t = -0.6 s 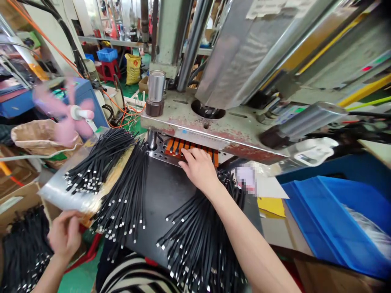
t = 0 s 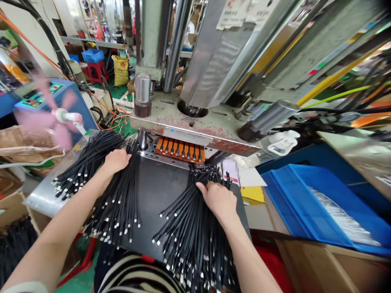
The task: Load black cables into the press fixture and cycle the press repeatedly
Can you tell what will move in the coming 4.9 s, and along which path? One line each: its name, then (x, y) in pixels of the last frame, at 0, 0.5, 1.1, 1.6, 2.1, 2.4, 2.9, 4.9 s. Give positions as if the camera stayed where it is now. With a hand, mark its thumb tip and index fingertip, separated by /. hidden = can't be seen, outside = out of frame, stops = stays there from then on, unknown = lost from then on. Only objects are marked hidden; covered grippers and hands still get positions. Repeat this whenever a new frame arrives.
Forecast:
black cable with metal plug: hidden hidden (173, 178) (140, 178) (148, 189) stops
black cable with metal plug: hidden hidden (176, 178) (142, 177) (150, 189) stops
left hand: (129, 155)/(125, 157) (149, 159)/(144, 162) (190, 166)/(181, 170) (130, 149)/(126, 154) (125, 151)/(118, 146) (125, 151)/(122, 151) (126, 151)/(122, 152) (166, 130)/(167, 131)
right hand: (199, 182)/(205, 189) (204, 183)/(199, 183) (175, 177)/(170, 186) (163, 213)/(165, 211) (155, 161)/(151, 155) (204, 167)/(200, 166) (230, 180)/(228, 181) (195, 139)/(195, 142)

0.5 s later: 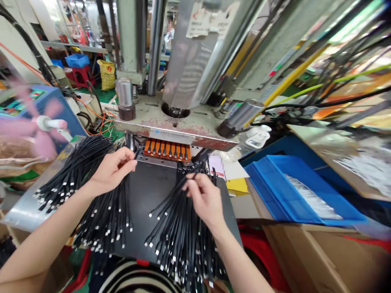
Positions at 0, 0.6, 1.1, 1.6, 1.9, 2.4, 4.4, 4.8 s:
black cable with metal plug: hidden (161, 178) (131, 182) (140, 192) stops
black cable with metal plug: hidden (164, 179) (132, 181) (141, 192) stops
left hand: (135, 162)/(131, 165) (173, 166)/(166, 170) (119, 153)/(115, 159) (114, 156)/(106, 151) (114, 156)/(111, 157) (115, 156)/(110, 157) (154, 132)/(155, 133) (166, 138)/(161, 141)
right hand: (190, 181)/(186, 181) (161, 178)/(157, 186) (155, 214)/(157, 212) (144, 164)/(140, 158) (190, 165)/(187, 165) (216, 176)/(214, 176) (182, 139)/(182, 142) (181, 138)/(179, 140)

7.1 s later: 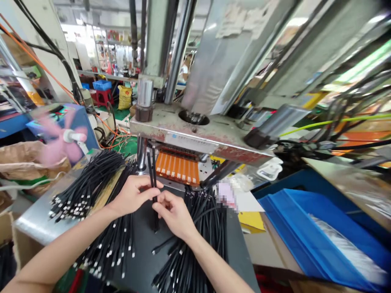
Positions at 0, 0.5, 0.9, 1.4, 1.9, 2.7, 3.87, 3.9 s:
black cable with metal plug: (153, 189) (167, 190) (174, 191) (163, 200) (168, 196) (176, 191) (164, 158) (165, 158)
black cable with metal plug: (156, 189) (169, 197) (181, 201) (250, 201) (235, 189) hidden hidden hidden
black cable with metal plug: hidden hidden hidden hidden hidden (183, 194) (170, 158) (170, 158)
left hand: (159, 190)/(161, 189) (176, 179)/(172, 181) (180, 179)/(176, 178) (170, 185)/(166, 179) (173, 186)/(170, 189) (182, 180)/(174, 188) (161, 179)/(167, 168) (162, 176)/(167, 166)
right hand: (153, 204)/(158, 207) (165, 200)/(167, 205) (177, 206)/(178, 209) (247, 196)/(242, 199) (213, 199)/(217, 211) (172, 191)/(178, 191) (166, 155)/(165, 155) (167, 154)/(166, 154)

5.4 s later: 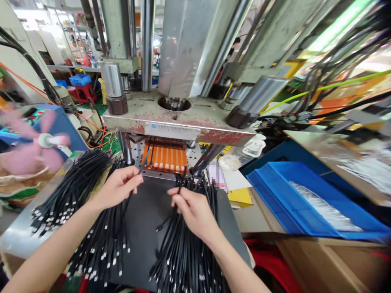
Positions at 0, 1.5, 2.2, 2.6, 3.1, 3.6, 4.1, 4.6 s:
pair of black cables: (177, 198) (157, 160) (162, 152) stops
pair of black cables: hidden hidden hidden hidden (154, 194) (168, 175) (175, 158) (166, 158)
left hand: (143, 178)/(138, 184) (156, 176)/(164, 165) (151, 155)/(152, 149) (120, 166)/(118, 168) (146, 168)/(149, 166) (191, 153)/(178, 152) (165, 171)/(173, 165) (174, 148)/(173, 144)
right hand: (176, 193)/(170, 196) (161, 151)/(157, 151) (184, 168)/(182, 168) (194, 192)/(188, 190) (150, 197)/(148, 182) (154, 195)/(152, 195) (171, 148)/(171, 151) (172, 155)/(174, 155)

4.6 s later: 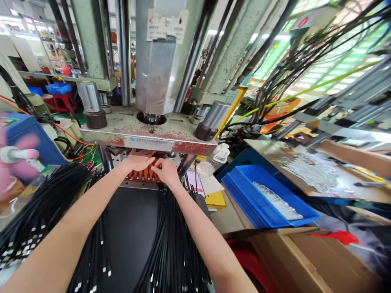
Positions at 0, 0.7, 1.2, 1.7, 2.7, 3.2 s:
pair of black cables: (147, 168) (151, 161) stops
pair of black cables: hidden hidden (148, 219) (150, 202) (163, 169) (161, 168)
left hand: (154, 158)/(154, 154) (100, 182)/(96, 184) (112, 186)/(113, 183) (158, 192)/(151, 203) (159, 181)/(164, 176) (164, 160)/(164, 155)
right hand: (153, 165)/(155, 166) (173, 207)/(168, 208) (148, 204)/(149, 189) (151, 195)/(157, 181) (160, 161)/(158, 162) (164, 170)/(162, 166)

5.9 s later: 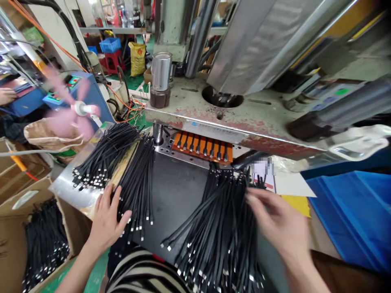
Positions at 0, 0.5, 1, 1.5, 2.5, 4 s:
pair of black cables: hidden hidden hidden hidden (165, 175) (152, 187)
left hand: (126, 209)/(121, 189) (129, 208)/(129, 187) (155, 159)/(150, 155) (168, 171)/(162, 174) (164, 146)/(164, 147) (137, 151)/(135, 146)
right hand: (233, 190)/(229, 186) (194, 150)/(189, 144) (226, 199)/(216, 194) (233, 192)/(228, 185) (169, 204)/(171, 210) (263, 187)/(260, 186)

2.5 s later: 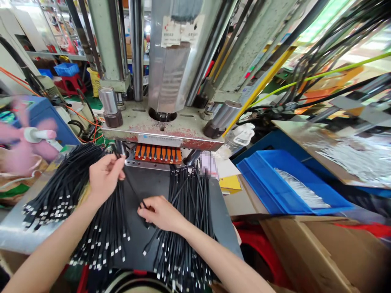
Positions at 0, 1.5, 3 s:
pair of black cables: (132, 187) (124, 202) (124, 202)
left hand: (123, 161)/(124, 161) (104, 170)/(102, 166) unknown
right hand: (139, 213)/(142, 218) (208, 177)/(208, 177) unknown

